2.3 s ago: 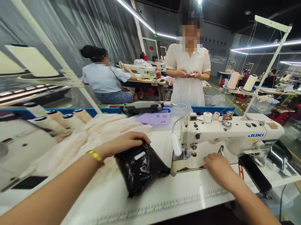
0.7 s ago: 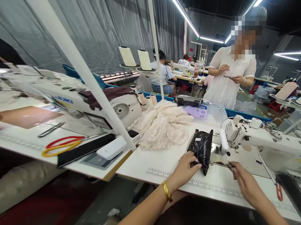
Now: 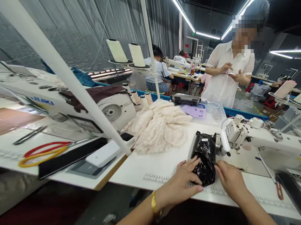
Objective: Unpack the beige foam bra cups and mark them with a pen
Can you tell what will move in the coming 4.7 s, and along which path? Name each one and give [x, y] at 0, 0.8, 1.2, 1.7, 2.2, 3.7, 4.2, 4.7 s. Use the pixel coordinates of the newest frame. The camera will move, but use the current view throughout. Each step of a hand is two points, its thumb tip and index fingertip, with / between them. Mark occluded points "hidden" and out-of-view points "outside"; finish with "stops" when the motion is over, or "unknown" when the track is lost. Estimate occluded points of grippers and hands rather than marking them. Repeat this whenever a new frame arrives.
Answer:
black plastic bag: [205, 157] [199, 162] [202, 123] [201, 139] [205, 157] [200, 167] [210, 147] [219, 129]
black thread snips: [241, 170] [256, 174] stops
stack of beige foam bra cups: hidden hidden hidden hidden hidden [199, 133] [200, 133] [196, 145]
left hand: [201, 187]/[202, 185] [208, 127]/[201, 133] [213, 85]/[205, 93] [234, 173]/[229, 161] [205, 162]/[212, 161] unknown
right hand: [217, 167]/[217, 170] [209, 197]/[198, 181] [208, 174]/[203, 175] [226, 160]/[224, 150] [199, 193]/[201, 201] outside unknown

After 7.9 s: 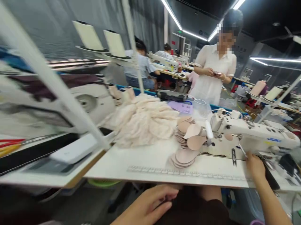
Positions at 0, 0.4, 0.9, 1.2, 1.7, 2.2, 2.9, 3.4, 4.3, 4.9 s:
beige foam bra cup: hidden hidden [182, 159] [178, 165] [170, 168] [155, 157] [160, 151] stops
beige foam bra cup: hidden hidden hidden [190, 166] [186, 171] [180, 162] [198, 165] stops
beige foam bra cup: [196, 142] [196, 142] [196, 142] [196, 142] [196, 142] [196, 142] [193, 144] [194, 163] [183, 131] [185, 127]
right hand: [246, 158]/[245, 157] [215, 162]/[210, 156] [197, 161]/[191, 162] [201, 165]/[200, 168] [201, 169]/[196, 170] [187, 170]/[184, 170] [198, 151]/[194, 153] [201, 174]/[194, 175] unknown

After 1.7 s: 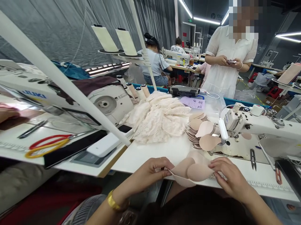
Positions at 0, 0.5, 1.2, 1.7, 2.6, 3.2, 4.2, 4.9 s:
beige foam bra cup: [182, 171] [167, 157] [170, 153] [170, 153] [170, 153] [170, 153] [170, 153] hidden
beige foam bra cup: [200, 171] [194, 160] [213, 164] stops
beige foam bra cup: [209, 142] [209, 142] [207, 143] [208, 166] [195, 129] [197, 125] hidden hidden
left hand: [173, 172]/[174, 174] [162, 160]/[161, 163] [203, 152]/[200, 154] [203, 168]/[204, 159] [183, 125]/[183, 129] [161, 147]/[159, 141] [185, 154]/[192, 158] [168, 153]/[168, 149]
right hand: [215, 170]/[210, 171] [202, 168]/[198, 167] [213, 151]/[209, 151] [216, 177]/[208, 176] unknown

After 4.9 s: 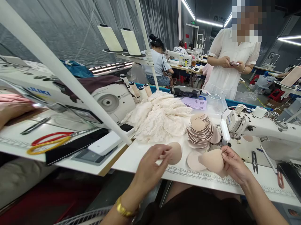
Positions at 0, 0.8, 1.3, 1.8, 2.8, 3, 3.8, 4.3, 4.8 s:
beige foam bra cup: [173, 153] [170, 155] [159, 157] hidden hidden hidden hidden hidden hidden
beige foam bra cup: [213, 161] [197, 161] [215, 163] [211, 161] [211, 161] hidden hidden hidden hidden
beige foam bra cup: hidden hidden hidden hidden [224, 168] [216, 162] [210, 164] hidden hidden
beige foam bra cup: hidden hidden hidden hidden hidden hidden hidden [169, 153] [174, 158]
left hand: [169, 154]/[170, 149] [171, 151]/[172, 149] [184, 149]/[188, 146] [187, 146]/[185, 152] [175, 150]/[177, 145] [179, 144]/[181, 140] [192, 137]/[192, 130] [162, 147]/[160, 146] [189, 142]/[189, 146]
right hand: [223, 152]/[221, 154] [200, 173]/[199, 162] [224, 160]/[222, 155] [207, 149]/[204, 154] [230, 154]/[227, 159] [219, 149]/[219, 151] [204, 145]/[203, 151] [226, 161]/[227, 164] [199, 150]/[197, 151]

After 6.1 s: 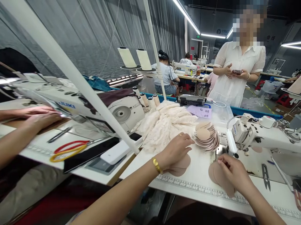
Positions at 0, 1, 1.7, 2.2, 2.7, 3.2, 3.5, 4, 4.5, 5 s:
beige foam bra cup: hidden hidden hidden [203, 152] [202, 151] [190, 158] [176, 162] [182, 164] [178, 159] [178, 159]
beige foam bra cup: hidden hidden hidden hidden hidden [224, 165] [226, 176] [221, 178] stops
left hand: [189, 147]/[193, 145] [201, 155]/[201, 156] [203, 157]/[204, 159] [193, 153]/[195, 159] [190, 153]/[193, 159] [178, 154]/[173, 156] [168, 158]/[163, 162] [177, 168]/[185, 159] [187, 140]/[196, 135] [197, 137]/[206, 129]
right hand: [219, 160]/[218, 165] [216, 153]/[214, 157] [207, 157]/[205, 160] [221, 158]/[217, 151] [217, 152]/[215, 155] [234, 173]/[238, 182] [234, 183]/[242, 191] [204, 156]/[203, 155] [205, 155]/[203, 153] [208, 136]/[209, 130]

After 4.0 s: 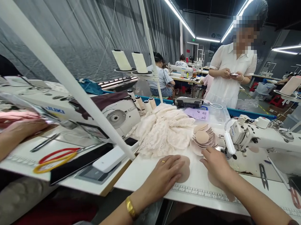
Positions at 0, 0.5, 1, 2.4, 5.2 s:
beige foam bra cup: [182, 168] [177, 161] stops
beige foam bra cup: [221, 182] [221, 182] [221, 182] [221, 182] [205, 203]
left hand: [176, 173]/[184, 163] [185, 143]/[194, 137] [196, 140]/[204, 131] [190, 142]/[196, 138] [199, 206]/[208, 190]
right hand: [203, 158]/[202, 158] [204, 157]/[202, 156] [206, 138]/[207, 132] [213, 153]/[213, 157] [284, 176]/[276, 169]

